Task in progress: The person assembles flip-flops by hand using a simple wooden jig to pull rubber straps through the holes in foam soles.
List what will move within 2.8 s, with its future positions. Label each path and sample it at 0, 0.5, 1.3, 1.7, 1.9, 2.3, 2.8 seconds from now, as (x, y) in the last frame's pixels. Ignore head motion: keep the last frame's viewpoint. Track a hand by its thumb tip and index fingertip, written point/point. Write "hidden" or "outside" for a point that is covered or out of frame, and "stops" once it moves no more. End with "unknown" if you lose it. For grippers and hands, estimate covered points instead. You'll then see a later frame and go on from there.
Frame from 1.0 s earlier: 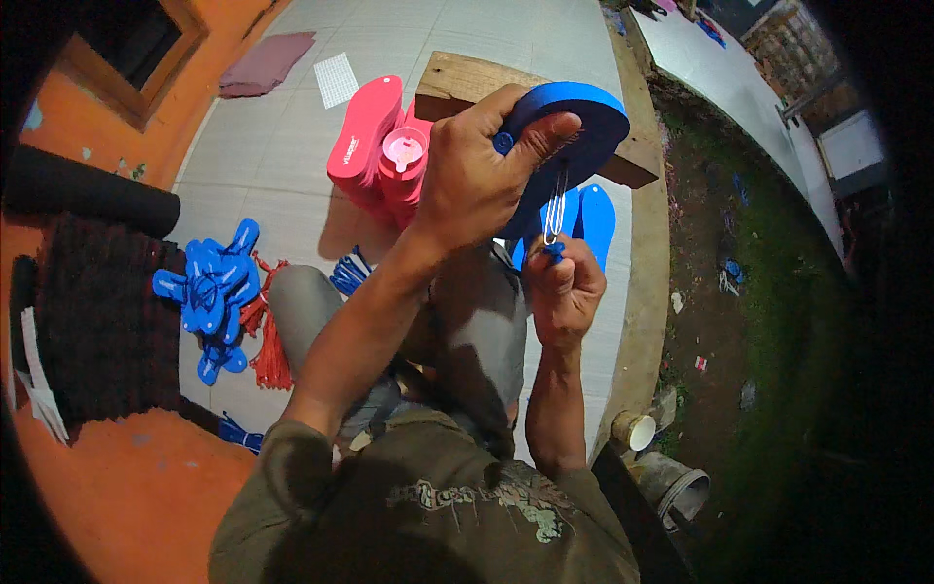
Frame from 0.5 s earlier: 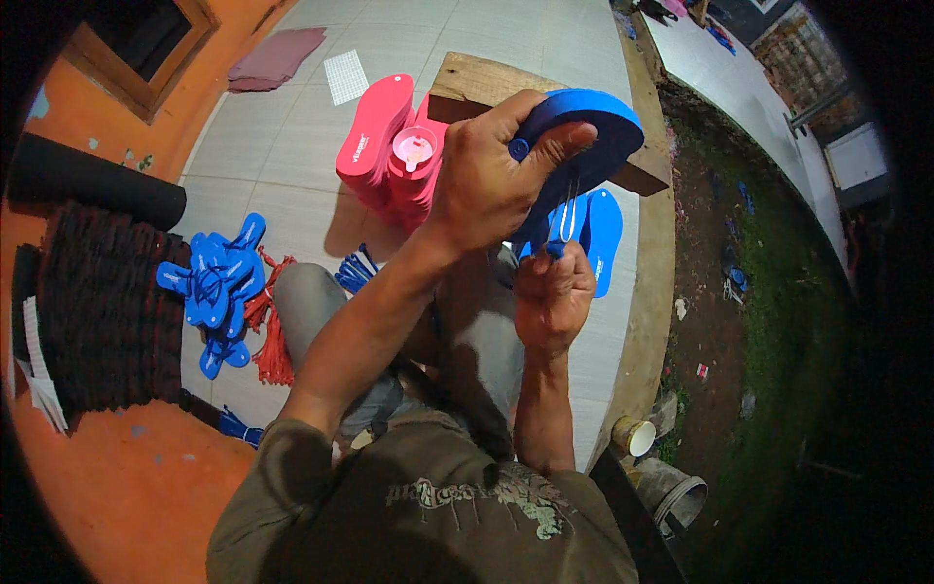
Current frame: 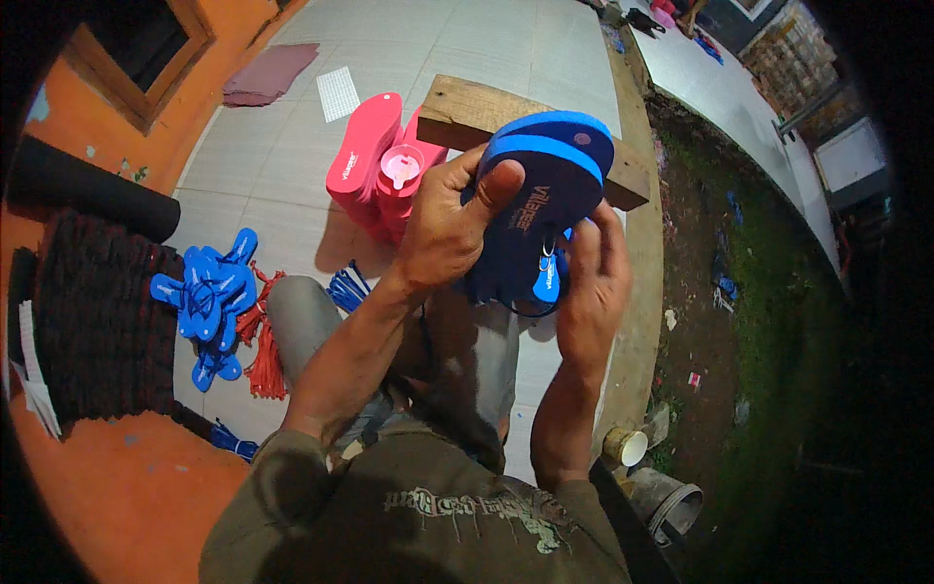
blue foam flip-flop sole: (528, 216) (516, 388) (552, 305) (573, 280) (565, 184) (556, 210) (563, 192)
blue rubber flip-flop strap: (546, 280) hidden hidden (465, 278) (468, 284) (471, 293) (535, 257)
left hand: (523, 162)/(535, 152) (497, 421)/(504, 367) (506, 318)/(517, 281) (527, 267)/(524, 239) (547, 170)/(519, 140) (415, 288)/(413, 274) (530, 260)/(510, 253)
right hand: (586, 215)/(573, 198) (524, 388)/(529, 362) (552, 323)/(573, 308) (567, 286)/(593, 253) (569, 174)/(594, 150) (566, 185)/(596, 165) (568, 187)/(598, 166)

